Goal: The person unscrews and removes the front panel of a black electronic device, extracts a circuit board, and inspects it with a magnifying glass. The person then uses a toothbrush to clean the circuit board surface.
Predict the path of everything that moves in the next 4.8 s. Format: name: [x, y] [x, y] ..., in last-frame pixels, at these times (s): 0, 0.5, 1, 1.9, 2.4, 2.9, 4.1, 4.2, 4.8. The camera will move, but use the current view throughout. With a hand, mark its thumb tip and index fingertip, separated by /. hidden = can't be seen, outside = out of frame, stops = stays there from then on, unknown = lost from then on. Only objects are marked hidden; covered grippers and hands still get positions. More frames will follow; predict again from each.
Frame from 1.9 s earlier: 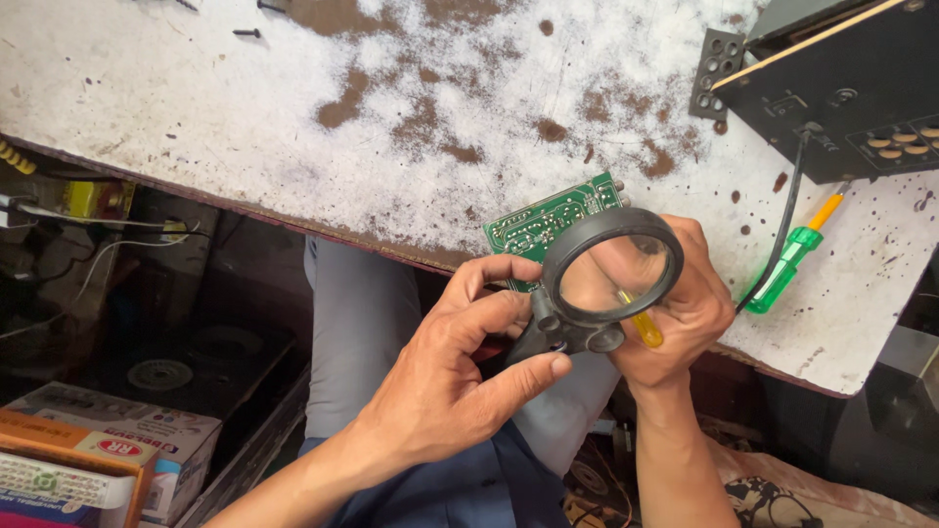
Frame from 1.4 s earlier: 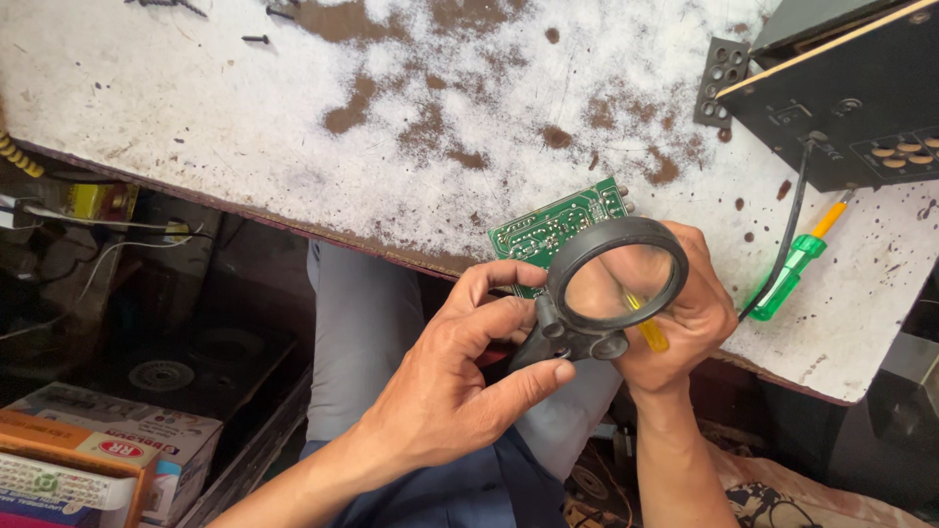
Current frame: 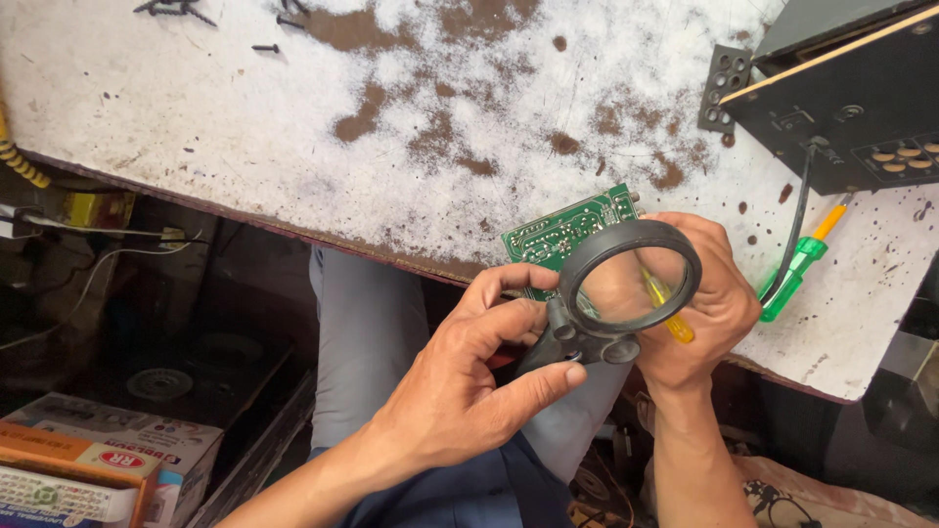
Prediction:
right hand: [611, 277]/[636, 246] [617, 274]/[644, 250] [611, 269]/[638, 248] [604, 281]/[632, 249] [605, 285]/[633, 246] [603, 277]/[646, 274] [619, 271]/[639, 254] [612, 271]/[640, 247] [612, 279]/[638, 246]

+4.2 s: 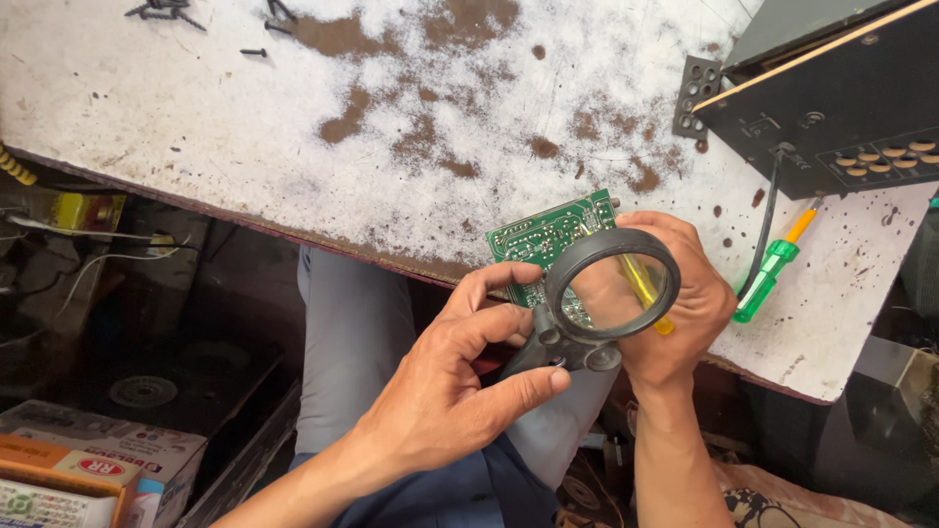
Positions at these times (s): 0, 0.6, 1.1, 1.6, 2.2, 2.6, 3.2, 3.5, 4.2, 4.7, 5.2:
small yellow screwdriver: [647, 296] [634, 304] [634, 304] [666, 273] [676, 263] [672, 294] [643, 303] [644, 306] [661, 307] [655, 310] [643, 309]
right hand: [588, 270]/[614, 246] [588, 277]/[612, 245] [587, 279]/[610, 249] [604, 257]/[621, 248] [607, 254]/[628, 248] [603, 275]/[628, 264] [594, 278]/[620, 239] [595, 280]/[617, 251] [601, 269]/[627, 252] [596, 269]/[621, 256] [593, 275]/[617, 254]

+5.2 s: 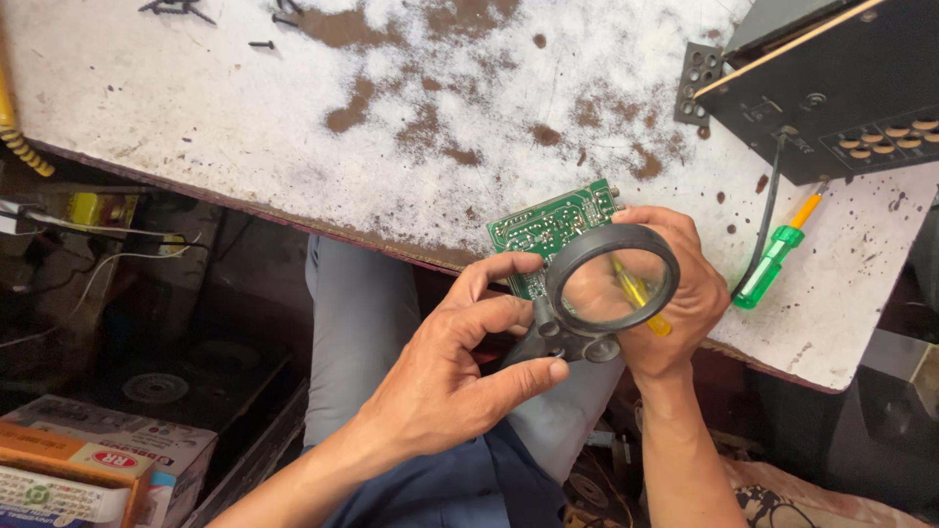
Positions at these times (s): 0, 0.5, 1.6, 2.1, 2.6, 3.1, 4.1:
black magnifying glass: [578, 318] [579, 318] [578, 320] [578, 319] [579, 319] [575, 317] [451, 157]
small yellow screwdriver: [640, 299] [635, 299] [647, 299] [654, 291] [654, 292] [649, 294] [773, 214]
green circuit board: [566, 257] [567, 257] [567, 256] [568, 257] [567, 257] [565, 257] [602, 254]
left hand: [559, 377]/[541, 347] [561, 376]/[543, 346] [563, 377]/[543, 345] [561, 376]/[547, 346] [561, 377]/[545, 344] [559, 375]/[544, 342] [453, 217]/[423, 218]
right hand: [590, 267]/[613, 246] [588, 270]/[609, 242] [585, 262]/[611, 244] [590, 255]/[610, 244] [590, 255]/[611, 246] [592, 253]/[614, 244] [745, 210]/[764, 194]

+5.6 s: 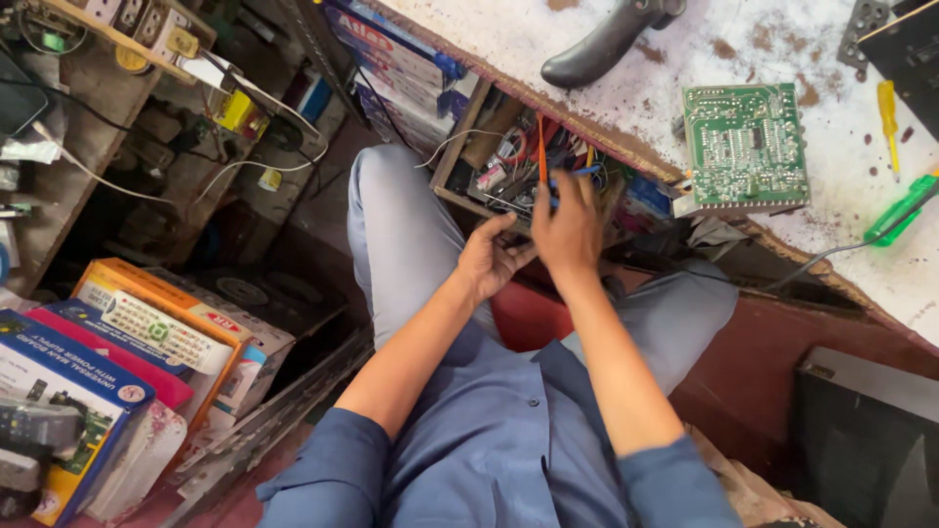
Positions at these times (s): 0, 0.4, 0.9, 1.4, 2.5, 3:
green circuit board: [744, 147] [744, 147] [744, 147] [743, 156] [734, 159] [732, 163]
orange toothbrush: [543, 161] [557, 162] [832, 192] [793, 155] [876, 135] [817, 145]
left hand: [511, 217]/[518, 217] [521, 192]/[526, 191] [593, 188]/[576, 179] [762, 204]/[722, 72] [751, 201]/[720, 88] [753, 201]/[719, 87]
right hand: [541, 199]/[551, 186] [563, 187]/[568, 179] [834, 227]/[836, 225] [828, 160]/[827, 169] [849, 158]/[844, 174] [839, 153]/[836, 169]

